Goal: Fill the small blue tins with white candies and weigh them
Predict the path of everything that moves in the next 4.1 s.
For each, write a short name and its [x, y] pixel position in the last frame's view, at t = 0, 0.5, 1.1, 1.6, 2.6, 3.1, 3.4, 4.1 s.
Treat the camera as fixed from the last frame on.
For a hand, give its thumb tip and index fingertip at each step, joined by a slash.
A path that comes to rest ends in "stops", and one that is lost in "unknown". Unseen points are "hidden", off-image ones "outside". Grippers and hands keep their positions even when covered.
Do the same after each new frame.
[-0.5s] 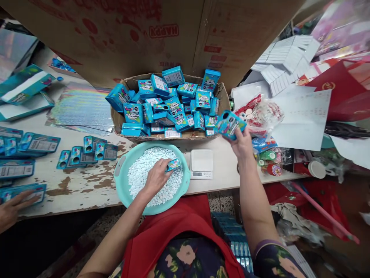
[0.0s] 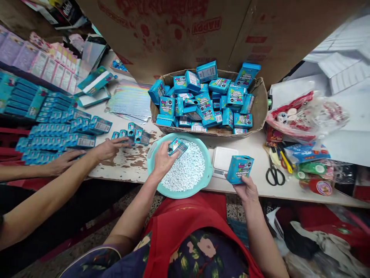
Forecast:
small blue candy tin: [178, 147] [178, 150] [173, 146] [141, 128] [135, 136] hidden hidden hidden
small blue candy tin: [240, 169] [236, 172] [256, 179] [260, 180] [204, 166] [190, 168] stops
left hand: [178, 151]/[173, 143] [178, 153]/[174, 145] [173, 148]/[168, 141] [143, 132]/[135, 128] [187, 154]/[185, 158] [181, 148]/[179, 150] [182, 147]/[181, 149] [185, 150]/[184, 152]
right hand: [241, 175]/[240, 167] [241, 174]/[236, 167] [259, 177]/[262, 178] [255, 177]/[266, 172] [200, 169]/[206, 162] [186, 171]/[189, 164] stops

